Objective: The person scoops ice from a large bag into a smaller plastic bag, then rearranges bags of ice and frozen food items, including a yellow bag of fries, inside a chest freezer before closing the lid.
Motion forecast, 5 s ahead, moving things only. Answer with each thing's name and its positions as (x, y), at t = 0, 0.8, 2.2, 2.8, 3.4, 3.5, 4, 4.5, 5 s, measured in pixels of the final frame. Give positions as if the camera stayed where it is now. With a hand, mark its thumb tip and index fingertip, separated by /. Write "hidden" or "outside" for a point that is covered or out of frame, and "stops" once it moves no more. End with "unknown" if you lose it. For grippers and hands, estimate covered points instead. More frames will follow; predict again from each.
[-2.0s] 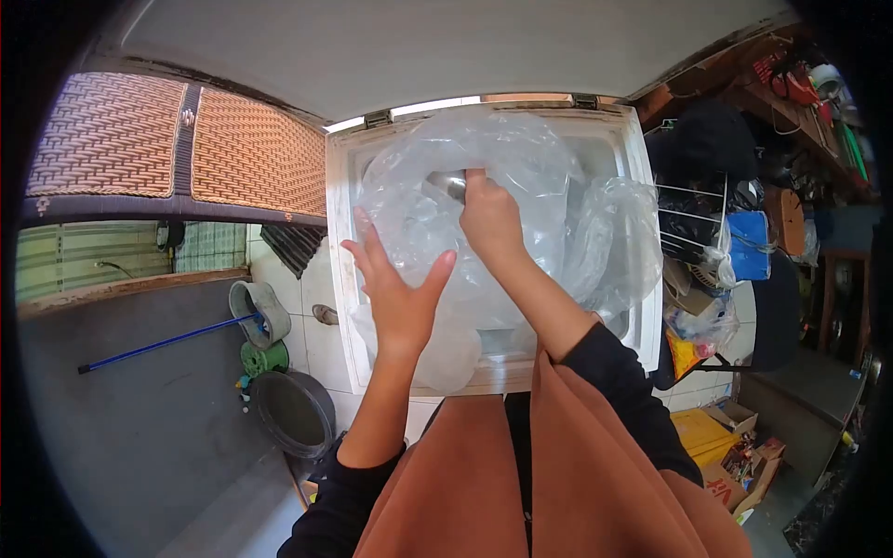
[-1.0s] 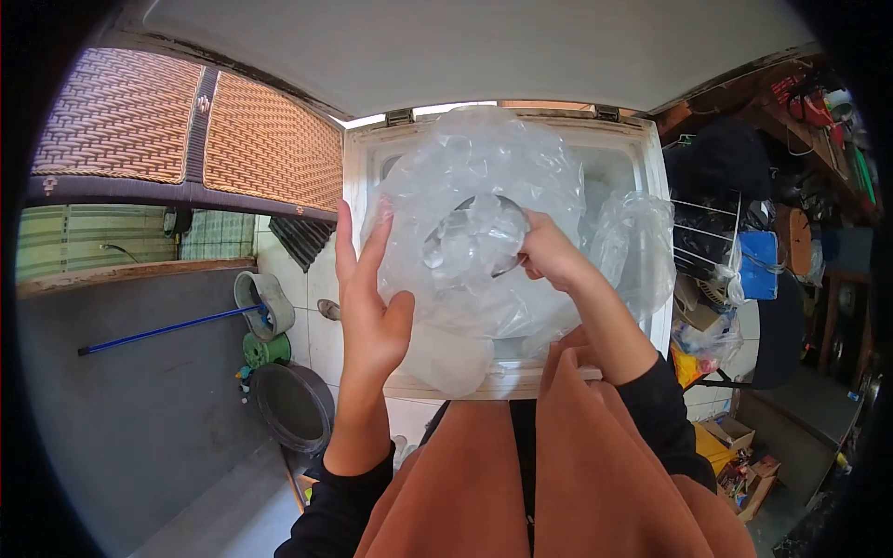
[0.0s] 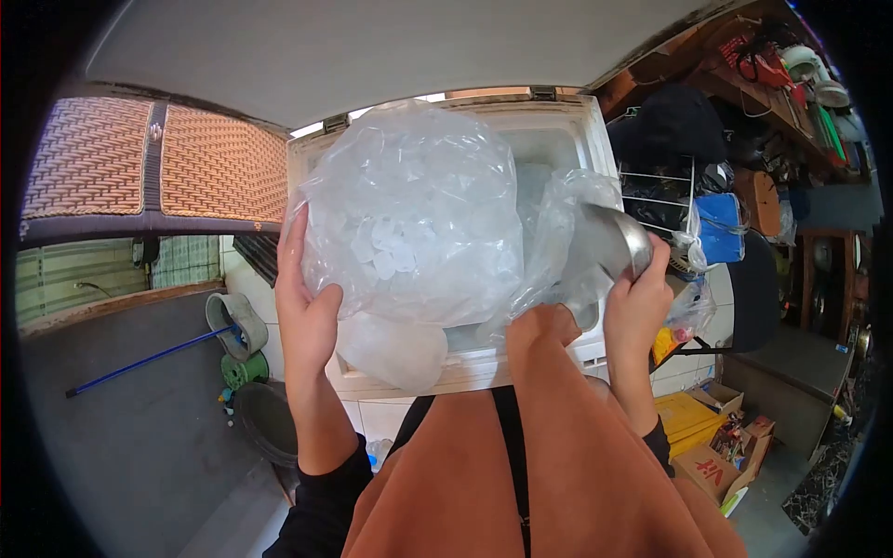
metal ice scoop: (615, 241) (419, 161) (416, 226) (625, 257) (479, 159) (525, 189) (495, 196) (475, 234) (451, 243)
large clear bag of ice: (414, 216) (389, 232) (421, 195) (418, 214) (419, 219) (419, 231) (436, 228) (433, 230) (421, 223)
left hand: (328, 290)/(307, 204) (344, 312)/(338, 216) (340, 293)/(340, 190) (337, 295)/(315, 192) (360, 340)/(353, 237) (398, 344)/(415, 249) (391, 311)/(423, 247) (446, 309)/(418, 234) (432, 301)/(397, 227)
right hand: (625, 269)/(640, 233) (419, 170)/(416, 169) (447, 225)/(445, 224) (644, 277)/(645, 259) (484, 186)/(478, 174) (534, 193)/(526, 169) (506, 203)/(505, 201) (494, 233)/(484, 220) (471, 237)/(459, 235)

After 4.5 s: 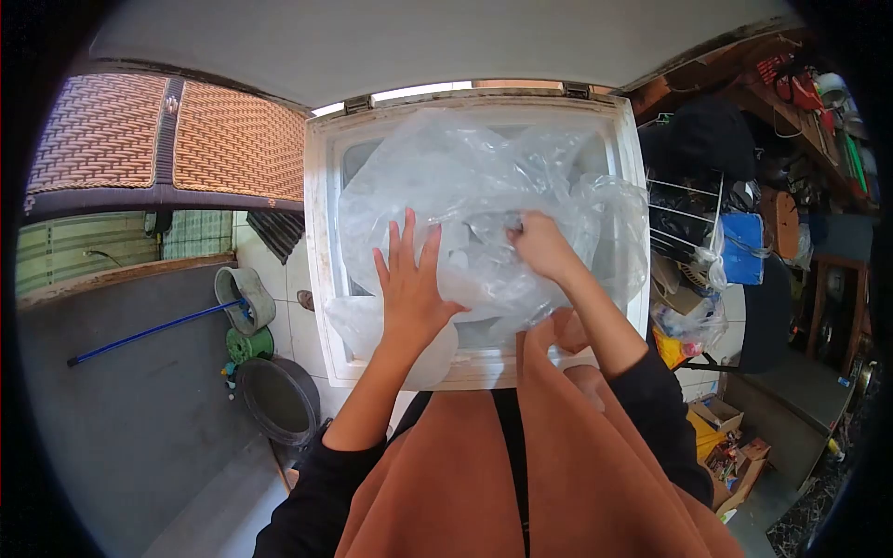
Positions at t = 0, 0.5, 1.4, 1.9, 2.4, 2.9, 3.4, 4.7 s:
metal ice scoop: (495, 230) (471, 237) (649, 275) (572, 281) (474, 197) (443, 228) (451, 238) (484, 132)
left hand: (460, 306)/(437, 226) (447, 298)/(416, 220) (354, 259)/(344, 189) (376, 280)/(387, 179) (389, 298)/(326, 226) (403, 245)/(360, 219) (351, 292)/(320, 213) (374, 284)/(379, 181)
right hand: (515, 231)/(506, 216) (491, 233)/(479, 229) (671, 289)/(658, 268) (588, 293)/(600, 254) (465, 188)/(455, 167) (457, 236)/(442, 221) (489, 235)/(489, 203) (478, 148)/(477, 150)

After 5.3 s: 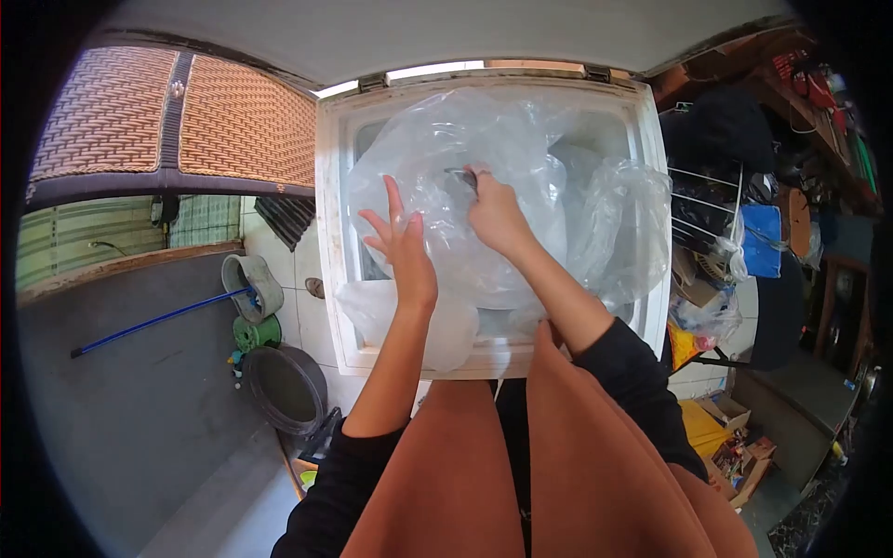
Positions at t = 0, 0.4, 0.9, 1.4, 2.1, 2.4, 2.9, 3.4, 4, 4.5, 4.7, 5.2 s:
metal ice scoop: (463, 179) (478, 204) (589, 228) (640, 257) (622, 219) (615, 205) (605, 186) (608, 184) (614, 182) (633, 143) (617, 202) (600, 227)
smaller clear plastic bag: (618, 234) (618, 234) (618, 234) (631, 231) (641, 232) (617, 227) (620, 221) (624, 225) (609, 231) (617, 227) (595, 222) (593, 245)
left hand: (419, 208)/(388, 182) (412, 232)/(399, 167) (356, 243)/(393, 211) (580, 296)/(598, 271) (533, 298)/(529, 298) (552, 312)/(518, 295) (535, 314)/(522, 313) (563, 299)/(547, 293) (546, 298)/(531, 295) (539, 302)/(539, 303) (552, 294)/(540, 282) (551, 295)/(544, 295)
right hand: (483, 199)/(471, 171) (497, 216)/(486, 187) (625, 239)/(611, 209) (649, 284)/(662, 254) (583, 197)/(572, 195) (564, 217)/(563, 206) (562, 201)/(565, 187) (564, 232)/(565, 218) (641, 154)/(638, 151) (650, 126)/(649, 126) (626, 163)/(619, 153) (610, 214)/(608, 193)

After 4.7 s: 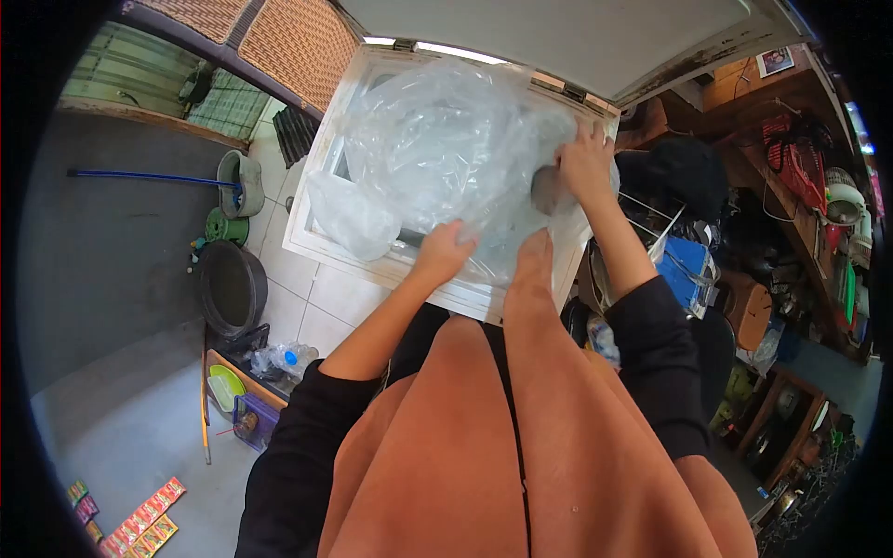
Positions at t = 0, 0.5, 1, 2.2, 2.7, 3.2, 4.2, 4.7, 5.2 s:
metal ice scoop: (547, 187) (532, 209) (550, 164) (550, 222) (423, 116) (432, 111) (437, 179) (430, 144) (523, 175)
smaller clear plastic bag: (523, 195) (519, 219) (531, 196) (541, 198) stops
left hand: (466, 234)/(461, 224) (467, 238)/(464, 242) (474, 226)/(465, 223) (476, 182)/(491, 172) (392, 112)/(393, 85) (363, 154)/(373, 95) (414, 174)/(409, 109) (367, 163)/(391, 85) (356, 146)/(371, 69)
right hand: (564, 158)/(562, 150) (545, 202)/(549, 185) (556, 150)/(557, 148) (569, 215)/(564, 204) (446, 137)/(432, 121) (448, 109)/(444, 106) (456, 188)/(439, 176) (456, 138)/(435, 119) (546, 161)/(543, 147)

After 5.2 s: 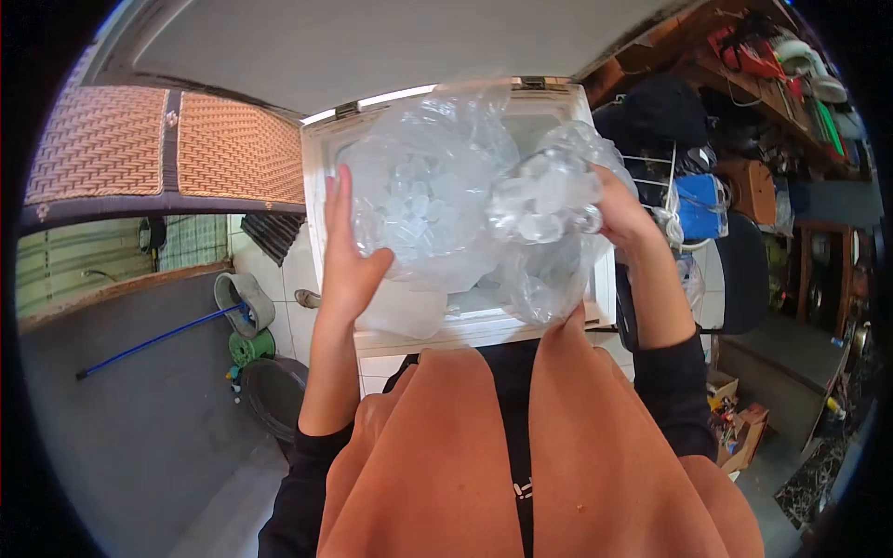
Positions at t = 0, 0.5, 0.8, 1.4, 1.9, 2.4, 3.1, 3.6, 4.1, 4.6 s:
metal ice scoop: (544, 202) (548, 204) (555, 208) (578, 220) (399, 145) (405, 163) (419, 206) (446, 200) (610, 213) (554, 214)
large clear bag of ice: (426, 198) (444, 194) (451, 199) (440, 207) (413, 205) (421, 206) (414, 204) (415, 201) (428, 198) (423, 196)
left hand: (378, 253)/(348, 167) (385, 258)/(356, 167) (385, 274)/(350, 183) (383, 258)/(358, 166) (394, 250)/(336, 199) (399, 232)/(344, 219) (413, 226)/(338, 205) (365, 261)/(378, 197) (362, 266)/(350, 188) (416, 243)/(399, 152)
right hand: (562, 181)/(548, 163) (550, 217)/(551, 204) (530, 183)/(528, 180) (609, 222)/(609, 191) (391, 140)/(385, 140) (419, 165)/(411, 150) (409, 203)/(400, 194) (471, 186)/(453, 179) (632, 215)/(624, 203) (423, 183)/(420, 176)

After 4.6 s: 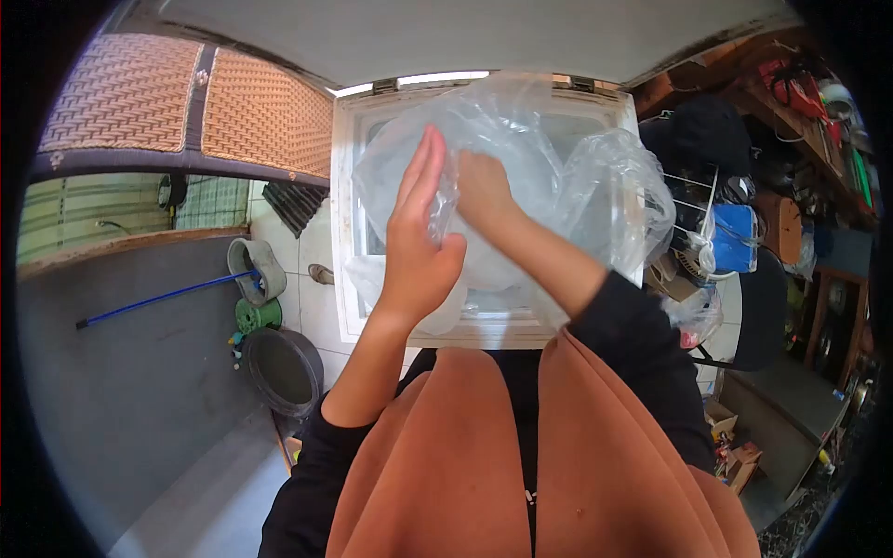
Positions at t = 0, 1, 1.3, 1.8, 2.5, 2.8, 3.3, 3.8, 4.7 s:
metal ice scoop: (591, 223) (489, 215) (476, 224) (482, 217) (634, 226) (634, 207) (505, 117) (505, 169) (529, 206)
large clear bag of ice: (460, 184) (458, 206) (457, 207) (451, 194) (469, 188) (466, 198) (457, 191) (460, 197) (453, 189)
left hand: (446, 234)/(441, 133) (440, 224)/(429, 203) (441, 230)/(437, 216) (420, 238)/(437, 185) (393, 243)/(389, 151) (425, 253)/(425, 150) (454, 248)/(415, 164) (452, 218)/(403, 198) (408, 246)/(427, 224)
right hand: (459, 172)/(456, 164) (496, 220)/(492, 214) (493, 224)/(479, 212) (509, 210)/(487, 207) (662, 232)/(654, 219) (658, 230)/(663, 200) (498, 127)/(500, 136) (501, 176)/(498, 162) (558, 210)/(551, 192)

